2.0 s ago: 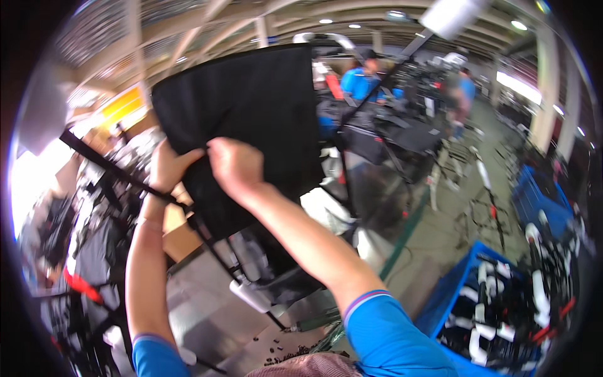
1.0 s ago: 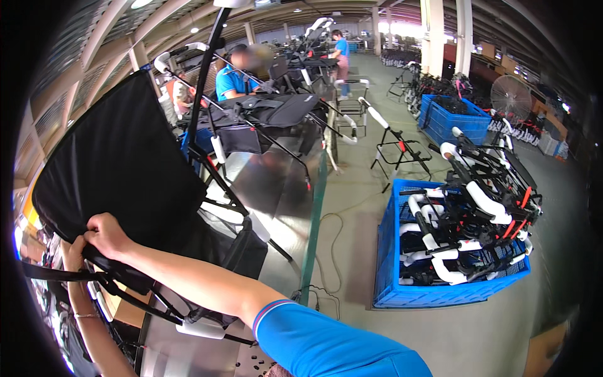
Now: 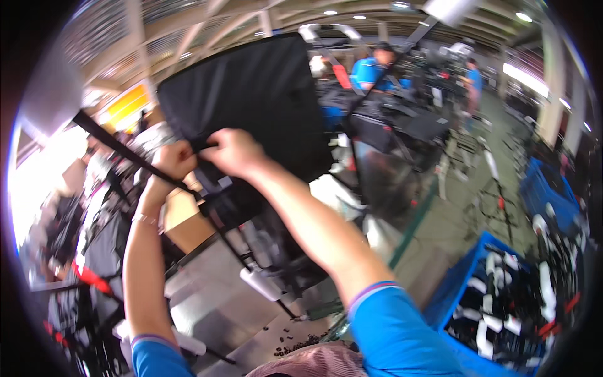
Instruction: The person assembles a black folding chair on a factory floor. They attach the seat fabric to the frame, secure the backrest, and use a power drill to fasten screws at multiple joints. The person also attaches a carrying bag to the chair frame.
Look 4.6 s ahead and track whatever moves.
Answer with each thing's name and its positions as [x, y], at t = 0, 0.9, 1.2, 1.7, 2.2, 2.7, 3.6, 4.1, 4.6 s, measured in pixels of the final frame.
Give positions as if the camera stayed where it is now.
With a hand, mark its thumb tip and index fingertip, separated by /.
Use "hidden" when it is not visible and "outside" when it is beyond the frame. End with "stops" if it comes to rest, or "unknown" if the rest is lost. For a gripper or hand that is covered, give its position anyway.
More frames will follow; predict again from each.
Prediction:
black fabric folding chair with tube frame: [269, 184] [274, 184] [276, 185] [271, 187] [269, 185] [272, 187] [274, 174] [210, 220] [169, 265]
left hand: [190, 156]/[184, 157] [149, 235]/[147, 236] [159, 239]/[159, 243] [173, 261]/[173, 263] [219, 298]/[214, 299] [221, 300]/[215, 300] [252, 260]/[253, 263] [193, 304]/[195, 301] [163, 343]/[161, 338]
right hand: [211, 150]/[217, 145] [242, 130]/[244, 123] [256, 129]/[257, 126] [243, 126]/[248, 127] [235, 143]/[242, 146] [246, 168]/[249, 165] [353, 166]/[349, 172] [279, 195]/[278, 191] [223, 233]/[223, 231]

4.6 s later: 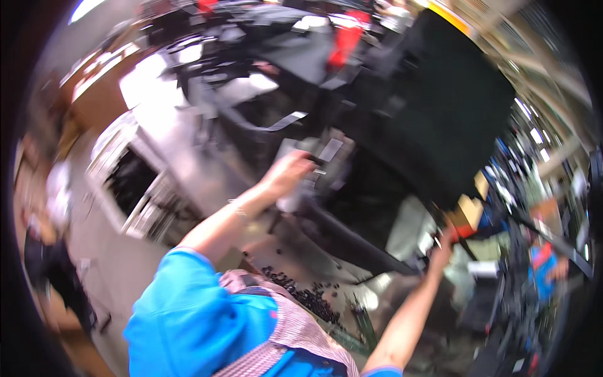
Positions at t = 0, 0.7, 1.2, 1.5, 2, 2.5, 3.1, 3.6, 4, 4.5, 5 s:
black fabric folding chair with tube frame: [405, 165] [332, 110] [371, 119] stops
black fabric folding chair with tube frame: [523, 360] [523, 360] [523, 360] [503, 327] [502, 310] [500, 265] [501, 252] stops
left hand: [308, 165]/[309, 157] [229, 102]/[238, 104] [316, 187]/[321, 191] [420, 322]/[423, 317] [454, 286]/[447, 290] [462, 238]/[451, 243] [482, 227]/[484, 232] [484, 213]/[481, 222] [485, 215]/[487, 228] [483, 211]/[488, 224] [479, 202]/[479, 213]
right hand: [451, 230]/[447, 222] [375, 170]/[380, 169] [392, 299]/[394, 295] [385, 357]/[381, 355] [405, 370]/[409, 369] [467, 358]/[474, 354] [490, 369]/[502, 365] [512, 349]/[524, 346] stops

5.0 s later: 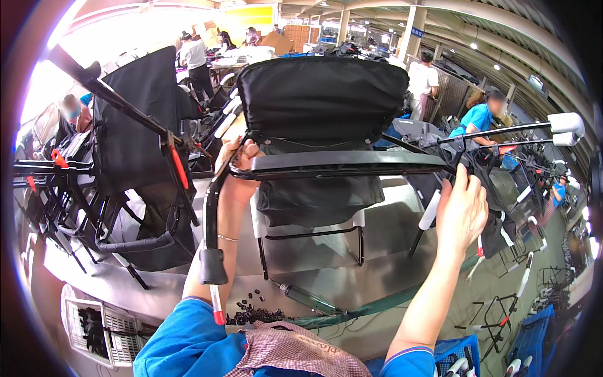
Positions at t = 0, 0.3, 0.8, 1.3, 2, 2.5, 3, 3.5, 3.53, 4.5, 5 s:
black fabric folding chair with tube frame: [320, 146] [322, 147] [336, 142] [342, 143] [324, 160] [320, 156] [284, 156] [284, 151] [284, 149] [275, 148] [277, 147]
left hand: [235, 139]/[245, 144] [230, 139]/[248, 141] [215, 138]/[233, 135] [222, 139]/[233, 139] [209, 174]/[232, 130] [191, 206]/[204, 165] [346, 121]/[349, 114] [349, 95]/[354, 103] [349, 93]/[354, 102] [359, 105]/[354, 105] [356, 96]/[354, 101]
right hand: [450, 184]/[465, 167] [447, 184]/[465, 168] [443, 179]/[455, 168] [441, 180]/[453, 169] [442, 190]/[463, 175] [400, 251]/[415, 236] [391, 125]/[391, 114] [372, 113]/[368, 102] [372, 113]/[368, 102] [361, 106]/[353, 106] [364, 96]/[358, 96]

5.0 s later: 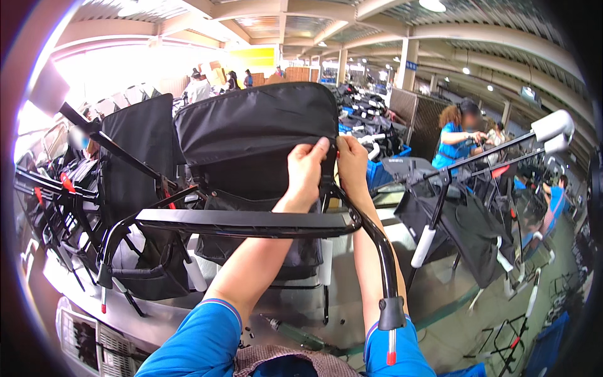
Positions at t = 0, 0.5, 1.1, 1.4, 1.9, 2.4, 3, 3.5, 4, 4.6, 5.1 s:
black fabric folding chair with tube frame: [262, 193] [251, 196] [265, 193] [265, 195] [286, 234] stops
green electric screwdriver: [301, 336] [301, 336] [301, 336] [301, 336] [301, 336] [301, 336] [301, 336] [301, 336] [297, 332] [293, 328] [289, 330]
small black plastic clip: hidden hidden hidden hidden [340, 320] [340, 320] [343, 318] [247, 333] hidden hidden hidden
left hand: [327, 142]/[326, 146] [318, 163]/[319, 177] [196, 160]/[200, 172] [198, 170]/[208, 180] [184, 243]/[188, 236] [178, 207]/[218, 218] [246, 305]/[250, 308] [233, 341]/[234, 338] [190, 344]/[195, 341] [266, 345]/[269, 342] [265, 350]/[265, 350]
right hand: [339, 139]/[334, 140] [332, 149]/[329, 151] [348, 146]/[340, 153] [358, 147]/[350, 149] [336, 238]/[329, 243] [349, 306]/[352, 303] [345, 319]/[347, 318] [252, 335]/[254, 332] [247, 329]/[247, 323] [296, 340]/[305, 328] [288, 337]/[299, 328]

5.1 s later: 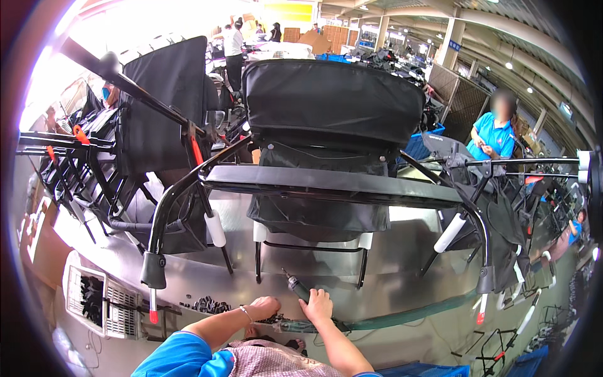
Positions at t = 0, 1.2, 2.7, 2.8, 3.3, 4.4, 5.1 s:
black fabric folding chair with tube frame: [325, 156] [325, 156] [325, 156] [325, 156] [325, 156] [330, 154] [359, 161]
green electric screwdriver: [303, 293] [299, 331] [299, 330] [298, 334] [294, 335] [297, 330] [310, 335]
small black screw: hidden hidden hidden hidden [274, 287] [286, 284] [306, 292]
left hand: [275, 310]/[274, 310] [283, 283]/[288, 284] [250, 305]/[250, 301] [253, 304]/[251, 302] [269, 284]/[275, 283] [252, 195]/[286, 139] [296, 166]/[305, 190]
right hand: [301, 301]/[313, 292] [286, 338]/[299, 332] [291, 336]/[295, 334] [291, 341]/[294, 334] [284, 356]/[293, 332] [286, 348]/[292, 331] [294, 354]/[302, 336]

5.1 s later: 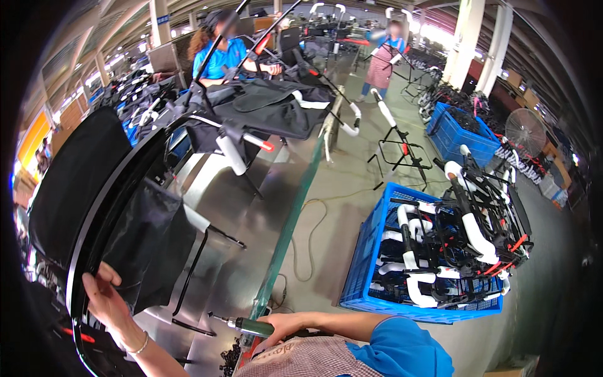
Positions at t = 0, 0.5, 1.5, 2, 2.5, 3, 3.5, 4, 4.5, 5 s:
black fabric folding chair with tube frame: [113, 212] [112, 215] [105, 226] [123, 210] [122, 213] [123, 213] [122, 218] [127, 213] [127, 202] [129, 200]
green electric screwdriver: [254, 327] [256, 327] [240, 338] [231, 344] [224, 336] [222, 333] [220, 334] [179, 327] [141, 306] [136, 298]
small black screw: [209, 314] [210, 321] [190, 326] [181, 328] [176, 318] [175, 315] [173, 315] [133, 303] [101, 277] hidden
left hand: [83, 274]/[102, 277] [80, 280]/[99, 291] [106, 309]/[107, 307] [101, 264]/[93, 262] [106, 271]/[100, 266] [104, 260]/[98, 264] [97, 269]/[93, 266] [108, 262]/[98, 264] [109, 254]/[98, 255] [114, 260]/[100, 255]
right hand: [266, 349]/[255, 333] [270, 339]/[259, 332] [259, 352]/[248, 341] [245, 356]/[233, 341] [234, 350]/[227, 334] [233, 348]/[228, 332] [229, 349]/[224, 333] [192, 345]/[186, 327] [149, 328]/[151, 310] [141, 317]/[154, 312]

